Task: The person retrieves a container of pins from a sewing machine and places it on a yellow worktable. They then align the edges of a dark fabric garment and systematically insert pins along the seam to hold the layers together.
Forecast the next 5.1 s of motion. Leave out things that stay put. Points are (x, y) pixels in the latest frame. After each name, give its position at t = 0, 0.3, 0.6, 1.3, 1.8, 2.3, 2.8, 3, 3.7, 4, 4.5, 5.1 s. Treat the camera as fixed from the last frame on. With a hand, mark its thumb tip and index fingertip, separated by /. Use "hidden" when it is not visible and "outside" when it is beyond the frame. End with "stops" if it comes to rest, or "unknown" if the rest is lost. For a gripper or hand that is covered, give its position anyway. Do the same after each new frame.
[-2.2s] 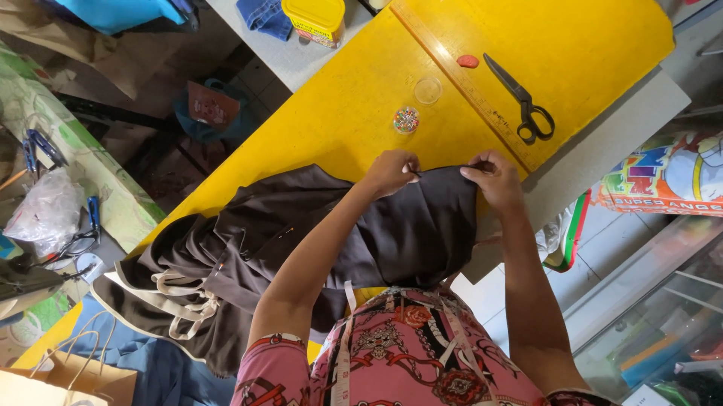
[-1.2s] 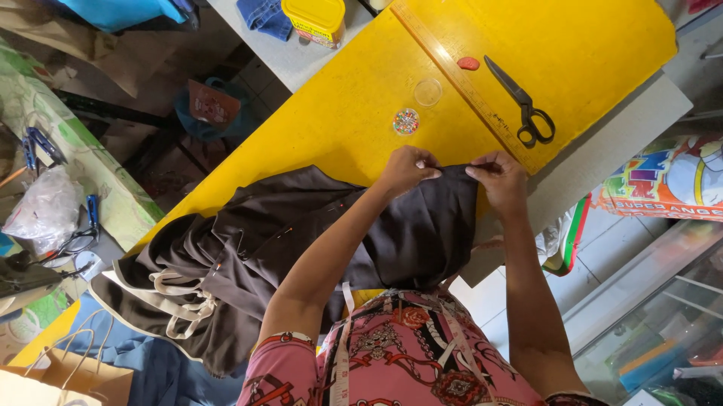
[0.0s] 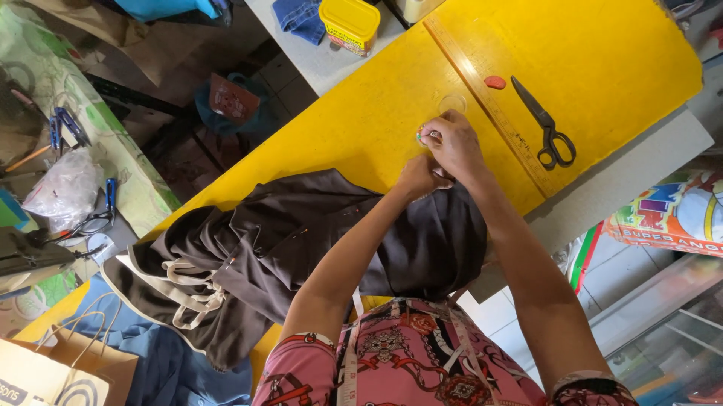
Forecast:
ball-head sewing pin: hidden (433, 130) (474, 185) (467, 186) (458, 183) (460, 182) (460, 187) (465, 186) hidden hidden hidden hidden
left hand: (453, 186)/(450, 180) (451, 185)/(448, 179) (454, 186)/(451, 180) (455, 188)/(453, 181) (455, 187)/(453, 181) (452, 184)/(454, 179) (454, 187)/(457, 181) (455, 186)/(459, 181) (474, 188)/(477, 181) (473, 189)/(475, 181) (477, 186)/(478, 179) (471, 180)/(470, 176)
right hand: (421, 140)/(426, 135) (436, 134)/(437, 127) (477, 186)/(482, 183) (472, 189)/(468, 187) (466, 187)/(461, 189) (467, 183)/(467, 181) (462, 187)/(465, 180) (478, 179)/(491, 165) (482, 188)/(490, 179) (485, 184)/(491, 183) (487, 180)/(491, 180) (481, 156)/(486, 153)

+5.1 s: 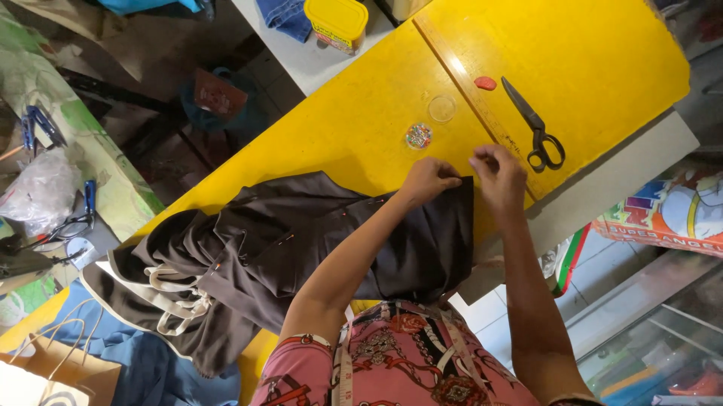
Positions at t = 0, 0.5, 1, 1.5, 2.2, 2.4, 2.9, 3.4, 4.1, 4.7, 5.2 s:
clear round plastic lid: (442, 108) (442, 108) (442, 108) (442, 108) (442, 108) (442, 108) (442, 108) (442, 108) (442, 108) (441, 111) (443, 124)
ball-head sewing pin: hidden hidden (426, 127) (486, 177) (481, 191) (477, 188) (469, 185) (472, 191) stops
left hand: (461, 181)/(460, 177) (461, 179)/(454, 173) (466, 180)/(457, 175) (463, 184)/(459, 180) (466, 183)/(462, 179) (465, 182)/(462, 179) (462, 184)/(461, 179) (462, 187)/(464, 181) (469, 183)/(470, 178) (389, 180)/(392, 173) (399, 163)/(398, 151)
right hand: (471, 158)/(476, 155) (423, 130)/(426, 128) (430, 127)/(432, 125) (481, 176)/(485, 170) (482, 189)/(481, 186) (482, 188)/(477, 189) (476, 185)/(473, 187) (473, 191)/(474, 186) (476, 187)/(481, 181) (453, 125)/(432, 97) (427, 132)/(435, 114)

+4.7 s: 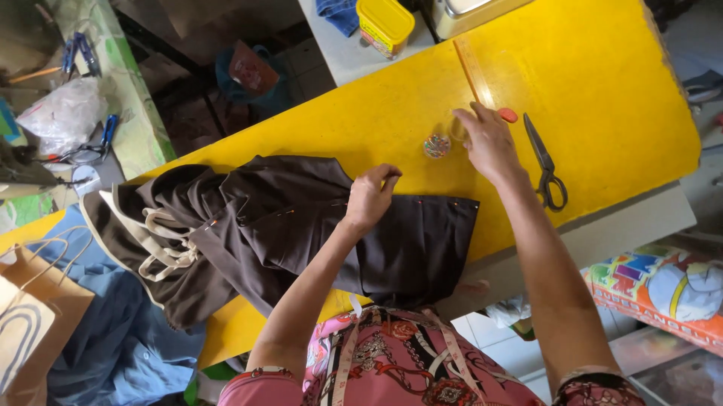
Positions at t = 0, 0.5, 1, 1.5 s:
clear round plastic lid: (460, 129) (459, 140) (432, 146) hidden
left hand: (396, 178)/(400, 173) (409, 166)/(411, 154) (405, 143)/(408, 130) (369, 55)/outside
right hand: (469, 142)/(455, 111) (443, 141)/(454, 126) (425, 153)/(429, 128) (442, 155)/(426, 135)

